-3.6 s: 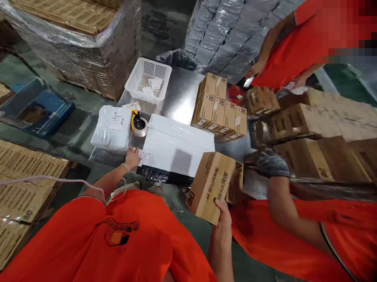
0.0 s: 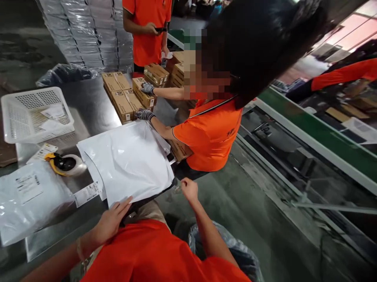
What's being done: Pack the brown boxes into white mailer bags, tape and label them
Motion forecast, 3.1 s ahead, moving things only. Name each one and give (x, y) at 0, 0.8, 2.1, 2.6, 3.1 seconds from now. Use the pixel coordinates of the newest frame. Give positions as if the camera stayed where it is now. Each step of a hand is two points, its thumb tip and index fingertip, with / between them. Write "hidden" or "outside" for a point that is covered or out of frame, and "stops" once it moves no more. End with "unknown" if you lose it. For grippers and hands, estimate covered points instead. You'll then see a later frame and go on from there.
brown cardboard box: (180, 149) (175, 142) hidden hidden hidden
white mailer bag: (131, 163) (137, 159) (136, 170) (134, 168) (140, 174)
left hand: (114, 221)/(132, 206) (126, 195)/(136, 188) (132, 226)/(150, 212) (130, 230)/(148, 219) (114, 228)/(122, 209)
right hand: (176, 181)/(174, 180) (170, 151)/(179, 145) unknown

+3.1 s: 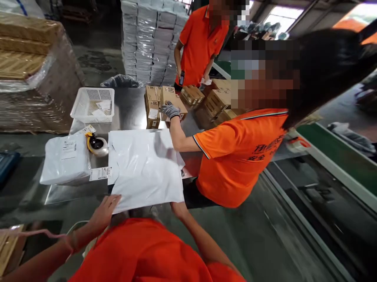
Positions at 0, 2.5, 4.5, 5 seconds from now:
white mailer bag: (147, 174) (151, 176) (155, 165) (150, 158)
left hand: (109, 209)/(121, 197) (114, 195)/(123, 190) (124, 152)/(121, 157) (123, 146)/(124, 148)

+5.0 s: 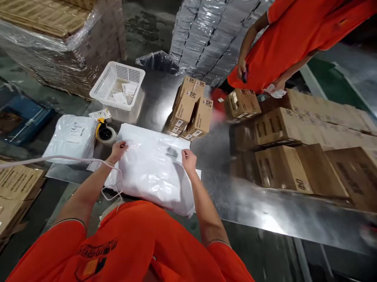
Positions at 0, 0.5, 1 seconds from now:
white mailer bag: (152, 171) (141, 173) (143, 172)
right hand: (179, 151)/(178, 152) (131, 154)/(132, 150) (138, 143)/(139, 147)

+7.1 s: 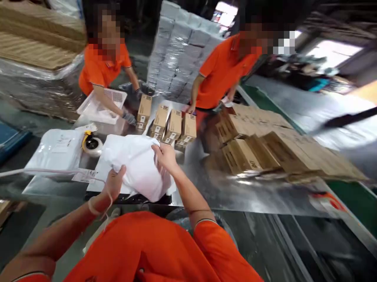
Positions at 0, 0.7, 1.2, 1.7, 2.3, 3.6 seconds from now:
white mailer bag: (140, 164) (148, 170) (148, 173) (148, 174) (145, 167) (132, 141)
right hand: (151, 147)/(154, 155) (147, 170)/(156, 155) (146, 159)/(153, 170) (151, 165)/(152, 165) (161, 151)/(161, 152) (162, 184)/(162, 185)

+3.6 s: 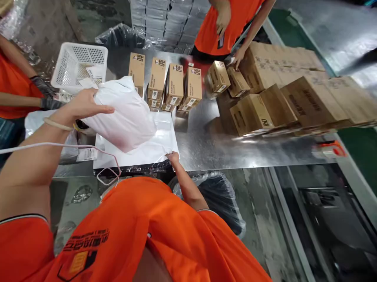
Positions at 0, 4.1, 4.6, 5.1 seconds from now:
white mailer bag: (123, 115) (133, 146) (136, 146) (126, 144)
yellow tape dispenser: hidden (119, 134) (117, 131) (162, 142)
left hand: (120, 103)/(105, 99) (112, 135)/(112, 143) (122, 154)/(122, 127) (112, 154)/(111, 132)
right hand: (166, 155)/(166, 155) (135, 131)/(140, 131) (132, 131)/(135, 132) (174, 145)/(176, 145)

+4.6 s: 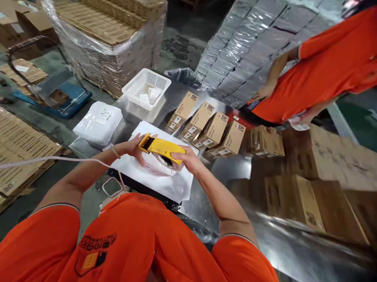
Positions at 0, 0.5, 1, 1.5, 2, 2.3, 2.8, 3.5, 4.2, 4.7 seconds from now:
white mailer bag: (156, 162) (149, 156) (165, 156) (161, 160) (160, 157) (157, 155) (157, 156) (158, 156) (118, 125) (140, 143)
yellow tape dispenser: (163, 150) (181, 174) (200, 179) (169, 152) (191, 196) (186, 188) (183, 159) (182, 155) (152, 145) (162, 141)
left hand: (142, 163)/(154, 140) (134, 158)/(143, 140) (149, 156)/(157, 140) (144, 153)/(160, 137) (143, 154)/(159, 141) (165, 172)/(182, 160) unknown
right hand: (167, 153)/(166, 153) (192, 182)/(193, 182) (206, 189)/(201, 185) (168, 146)/(170, 152) (196, 208)/(196, 207) (189, 195)/(189, 194) (187, 161)/(190, 162) (183, 155)/(187, 158) (156, 150)/(157, 150) (165, 143)/(169, 146)

